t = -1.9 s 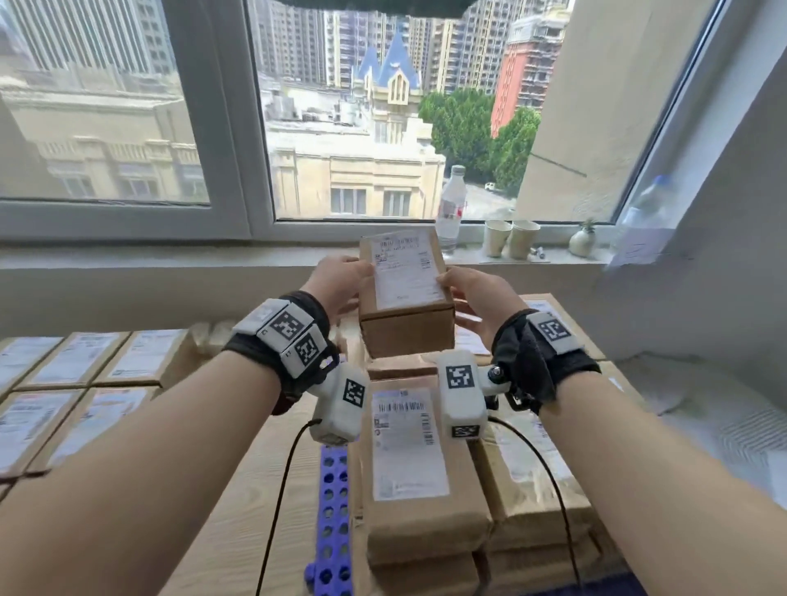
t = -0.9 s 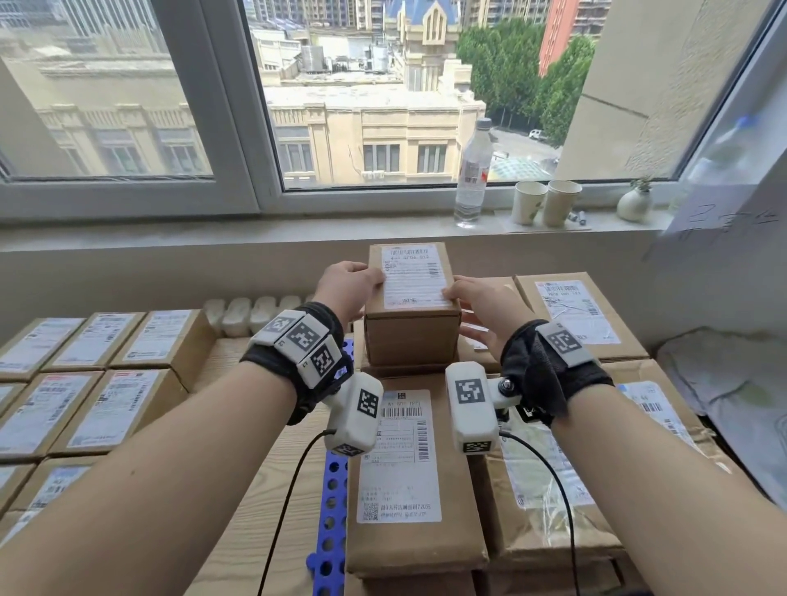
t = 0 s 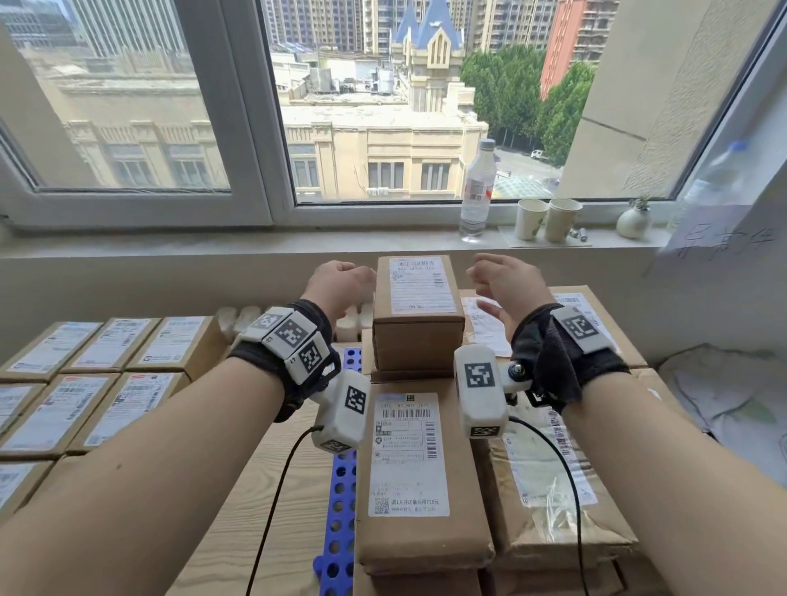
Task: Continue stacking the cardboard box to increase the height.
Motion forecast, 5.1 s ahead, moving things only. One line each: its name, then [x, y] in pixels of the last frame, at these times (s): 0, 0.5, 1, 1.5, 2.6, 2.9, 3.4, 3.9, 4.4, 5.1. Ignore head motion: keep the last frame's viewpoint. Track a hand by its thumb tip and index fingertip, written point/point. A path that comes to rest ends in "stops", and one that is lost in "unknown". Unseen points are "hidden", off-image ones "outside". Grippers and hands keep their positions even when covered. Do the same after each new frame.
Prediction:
taped cardboard box with wrinkled label: [59, 474] [59, 474] [59, 474] [59, 474] [25, 532] [41, 545] [52, 567] outside [440, 573] [584, 310]
left hand: [369, 266]/[363, 266] [292, 281]/[294, 280] [140, 359]/[151, 355] [9, 421]/[23, 419] [62, 471]/[76, 459] [76, 490]/[89, 477] [95, 490]/[106, 461] [175, 478]/[186, 427] [414, 461]/[390, 399] [547, 276]/[535, 244]
right hand: [469, 270]/[467, 259] [348, 272]/[331, 265] [201, 352]/[177, 346] [111, 436]/[94, 430] [111, 517]/[118, 515] [123, 536]/[124, 527] [157, 531]/[160, 520] [258, 521]/[243, 537] [492, 532]/[479, 496] [613, 306]/[608, 284]

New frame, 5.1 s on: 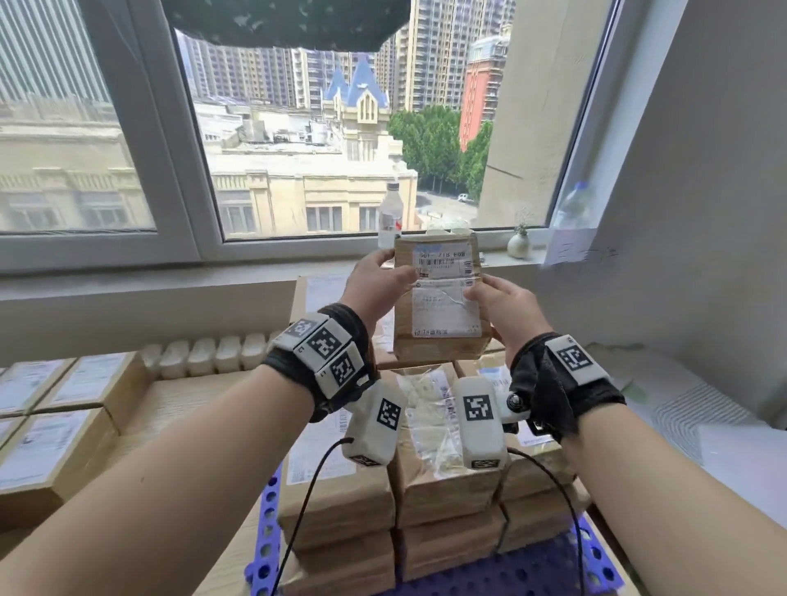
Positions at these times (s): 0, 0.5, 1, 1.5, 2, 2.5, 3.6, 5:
small cardboard box with white label: [320, 299] [320, 299] [320, 299] [334, 319] [333, 320] [332, 318] [332, 306] [332, 306]
taped cardboard box with wrinkled label: [440, 295] [429, 298] [420, 310] [409, 309] stops
left hand: [413, 273]/[408, 252] [423, 277]/[406, 267] [333, 272]/[308, 257] [324, 300]/[309, 293] [319, 302]/[315, 296] [317, 301]/[311, 305] [266, 369]/[253, 354] outside
right hand: [459, 290]/[461, 278] [443, 297]/[441, 284] [431, 298]/[438, 280] [416, 295]/[419, 285] [420, 298]/[426, 280] [421, 290]/[427, 273] [313, 353]/[293, 352] outside

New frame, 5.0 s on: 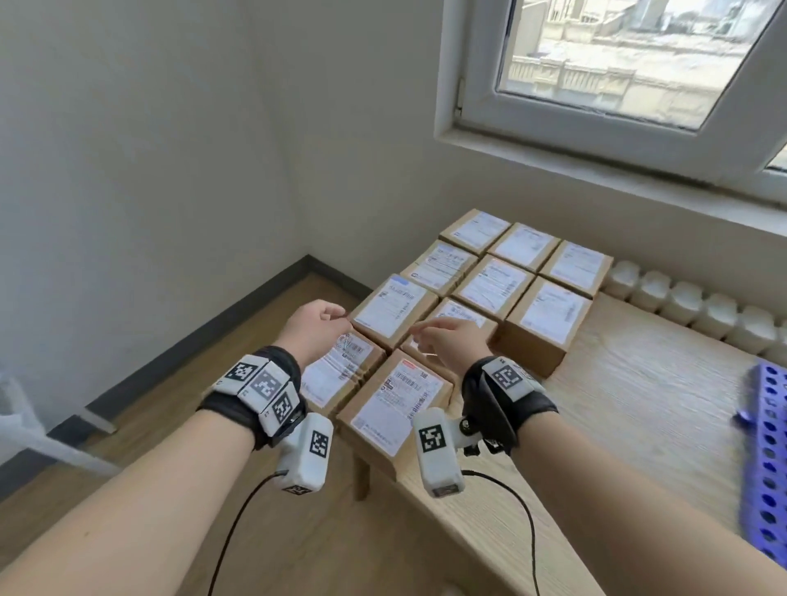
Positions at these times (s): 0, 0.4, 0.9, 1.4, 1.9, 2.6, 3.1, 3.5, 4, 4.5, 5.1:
taped cardboard box with barcode label: [336, 370] [336, 370] [331, 368] [331, 366] [320, 355] [366, 301] [684, 460] outside hidden hidden outside
left hand: [350, 322]/[348, 309] [328, 312]/[328, 304] [329, 330]/[331, 329] [330, 339]/[333, 348] [319, 335]/[322, 342] [369, 269]/[369, 278] [684, 393]/[652, 375] outside unknown
right hand: [419, 335]/[405, 331] [385, 330]/[372, 325] [373, 341]/[367, 338] [358, 345]/[374, 345] [342, 336]/[370, 329] [406, 290]/[402, 277] outside unknown

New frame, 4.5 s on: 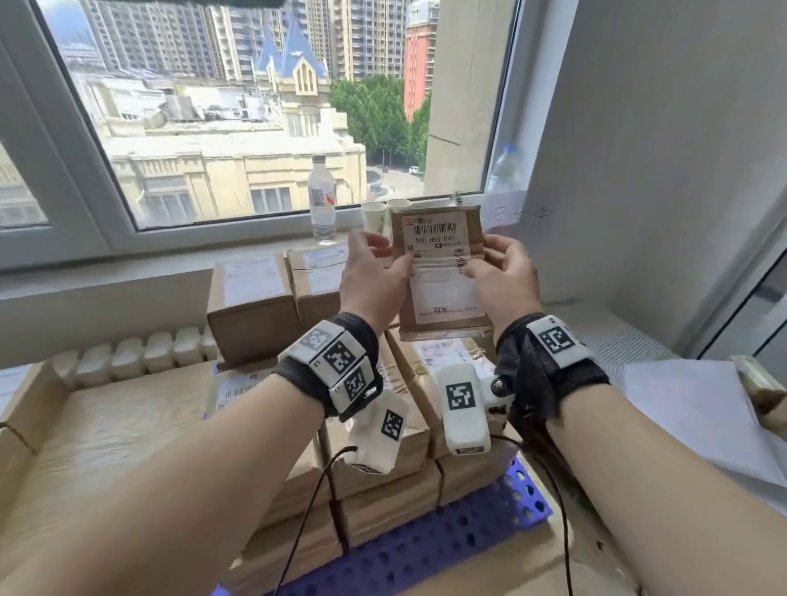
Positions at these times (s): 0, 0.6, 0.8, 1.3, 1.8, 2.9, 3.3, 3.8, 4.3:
taped cardboard box with barcode label: [440, 270] [427, 257] [417, 266] [404, 271] [400, 272] [405, 277] stops
left hand: [409, 251]/[387, 241] [405, 250]/[395, 238] [402, 254]/[385, 238] [336, 225]/[329, 204] [249, 277]/[218, 279] [253, 275]/[250, 268] [120, 415]/[121, 402] outside outside
right hand: [467, 266]/[477, 241] [434, 251]/[436, 228] [423, 260]/[417, 241] [416, 259]/[411, 247] [414, 261]/[411, 250] [311, 287]/[294, 285] [193, 367]/[169, 372] outside outside

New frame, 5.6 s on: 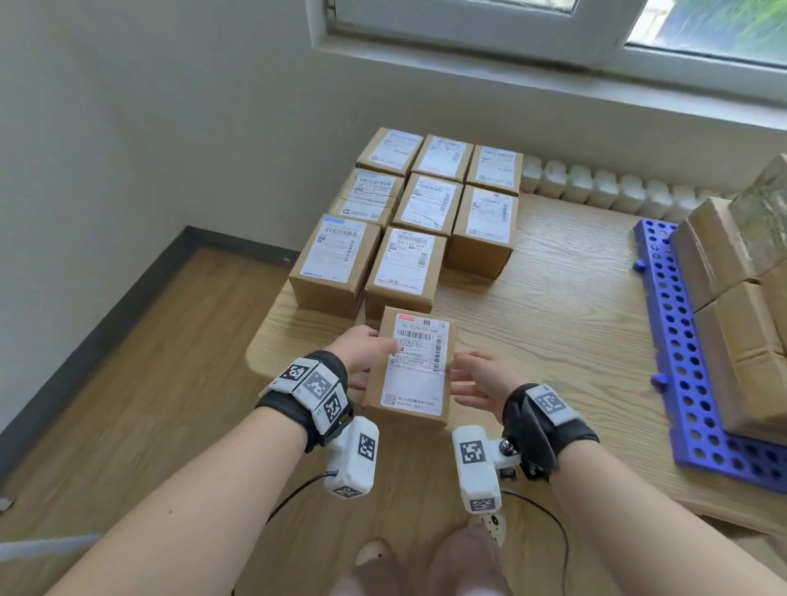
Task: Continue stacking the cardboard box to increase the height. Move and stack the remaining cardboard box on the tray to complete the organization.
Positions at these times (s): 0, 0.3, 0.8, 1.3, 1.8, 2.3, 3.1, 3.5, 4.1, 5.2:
cardboard box with red-logo label: [412, 367] [467, 375] [616, 317] outside outside outside outside outside stops
left hand: [397, 345]/[390, 340] [455, 348]/[442, 336] [609, 279]/[573, 277] outside outside outside outside outside outside/[767, 228] [386, 217]/[391, 217]
right hand: [448, 366]/[444, 363] [507, 377]/[502, 372] [666, 322]/[660, 305] outside outside outside outside outside outside [479, 263]/[472, 256]

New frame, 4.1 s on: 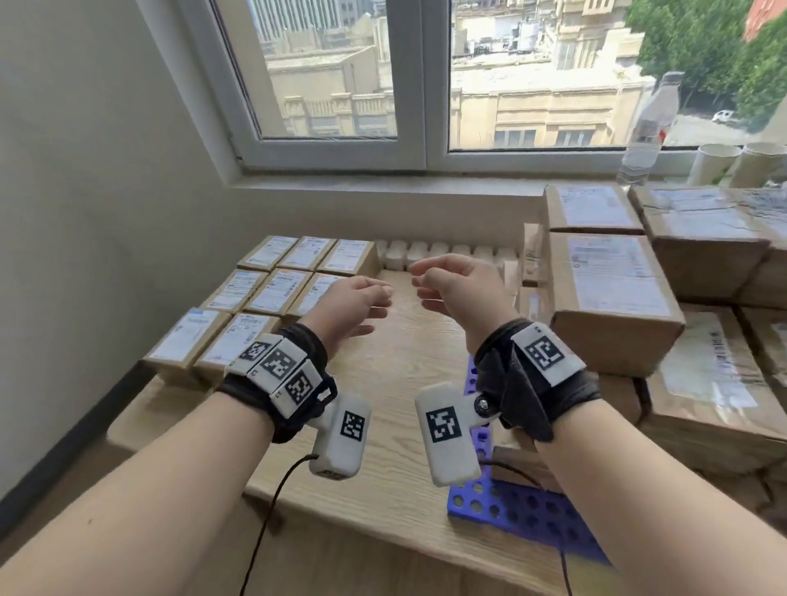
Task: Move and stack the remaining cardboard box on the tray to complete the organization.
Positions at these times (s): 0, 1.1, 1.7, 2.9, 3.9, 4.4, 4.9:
cardboard box with barcode label: [236, 340] [236, 340] [239, 346] [275, 348] [410, 328] [705, 373] outside
left hand: [390, 290]/[395, 292] [209, 307]/[218, 306] [230, 308]/[239, 303] [256, 324]/[268, 315] [380, 283]/[390, 251] [641, 308]/[635, 254] outside
right hand: [427, 281]/[410, 275] [277, 336]/[267, 331] [264, 346]/[265, 343] [292, 346]/[292, 348] [463, 322]/[462, 326] outside outside

